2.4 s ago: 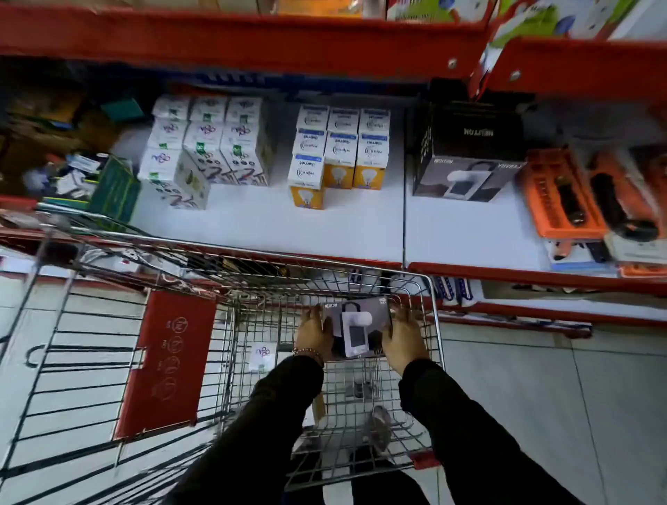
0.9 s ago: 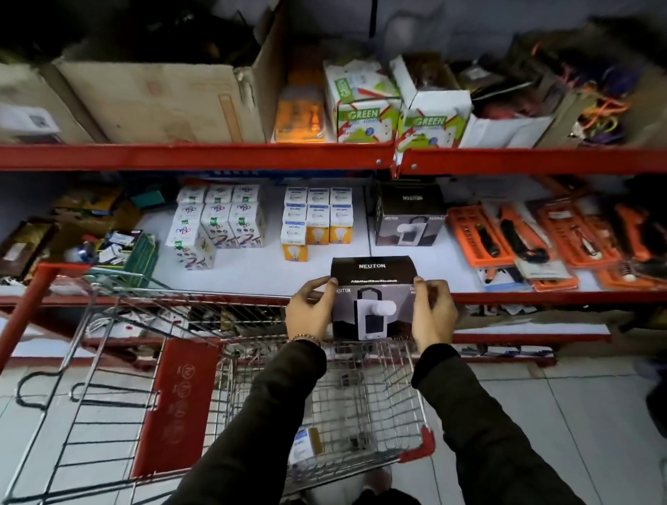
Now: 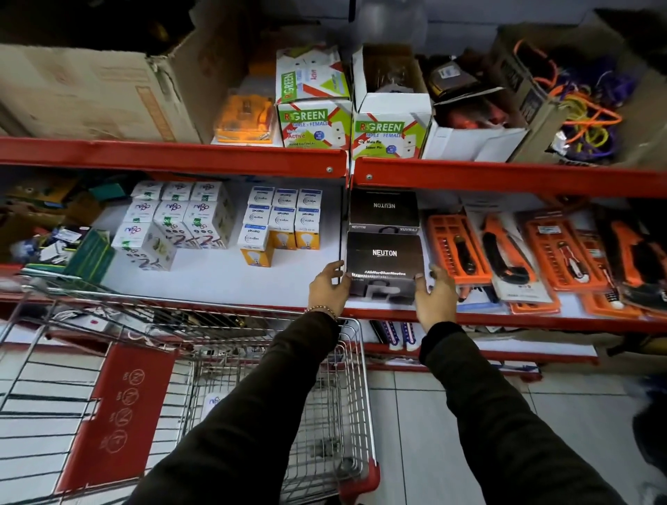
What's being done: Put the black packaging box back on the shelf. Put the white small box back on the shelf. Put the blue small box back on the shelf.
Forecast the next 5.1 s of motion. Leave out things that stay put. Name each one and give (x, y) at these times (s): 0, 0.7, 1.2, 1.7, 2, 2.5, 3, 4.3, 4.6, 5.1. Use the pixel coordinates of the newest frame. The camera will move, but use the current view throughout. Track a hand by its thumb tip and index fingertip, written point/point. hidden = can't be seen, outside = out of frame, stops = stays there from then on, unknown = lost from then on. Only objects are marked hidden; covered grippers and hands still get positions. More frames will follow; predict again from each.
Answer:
small white bulb box: (214, 404) (214, 404) (214, 404) (214, 400) (196, 380) (161, 325) (154, 253) (169, 251) stops
small white bulb box: hidden (259, 416) (259, 416) (253, 405) (245, 380) (216, 324) (201, 255) stops
small blue-and-yellow bulb box: hidden hidden (215, 459) (215, 459) (215, 459) (215, 459) (215, 459) (215, 459) (215, 459) (229, 457)
left hand: (348, 274)/(343, 263) (253, 348)/(257, 330) (204, 423)/(217, 387) (202, 410)/(215, 382) (189, 396)/(198, 355) (154, 345)/(158, 303) (140, 265)/(151, 232) (188, 351)/(194, 323) (214, 439)/(219, 399) (222, 470)/(228, 434)
right hand: (420, 277)/(428, 268) (286, 351)/(290, 327) (249, 410)/(244, 386) (240, 419)/(242, 385) (226, 404)/(227, 362) (182, 350)/(194, 303) (182, 272)/(187, 233) (213, 348)/(217, 319) (233, 434)/(236, 394) (252, 461)/(246, 434)

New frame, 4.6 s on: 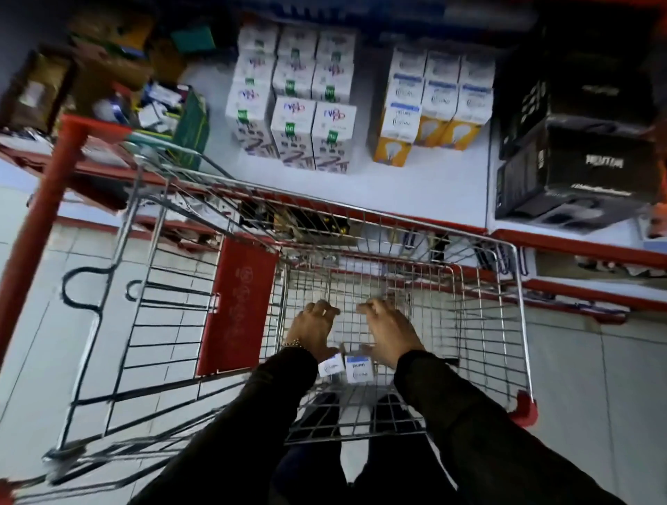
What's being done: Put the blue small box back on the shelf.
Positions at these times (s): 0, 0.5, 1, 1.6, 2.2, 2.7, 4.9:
small blue-and-yellow bulb box: (330, 365) (338, 362) (360, 327) (435, 241) (440, 143) (455, 142) (433, 137)
small blue-and-yellow bulb box: (360, 369) (356, 368) (390, 329) (477, 251) (475, 156) (484, 151) (469, 142)
left hand: (338, 348)/(337, 310) (334, 372)/(333, 340) (355, 341)/(357, 307) (430, 253)/(443, 207) (436, 155)/(453, 133) (449, 151)/(433, 134) (288, 111)/(291, 142)
right hand: (360, 347)/(359, 308) (364, 368)/(354, 343) (400, 350)/(390, 308) (469, 276)/(476, 225) (496, 165)/(487, 129) (488, 158)/(511, 136) (332, 122)/(331, 123)

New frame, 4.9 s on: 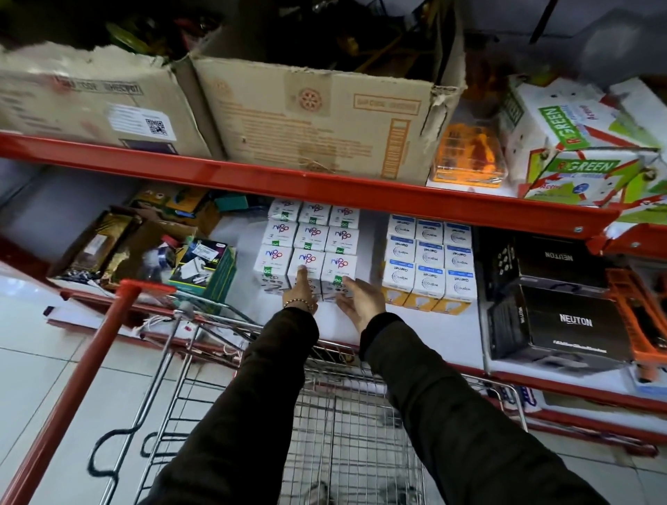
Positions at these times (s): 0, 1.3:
left hand: (306, 269)/(306, 287) (533, 341)/(513, 336)
right hand: (341, 281)/(341, 281) (621, 365)/(611, 371)

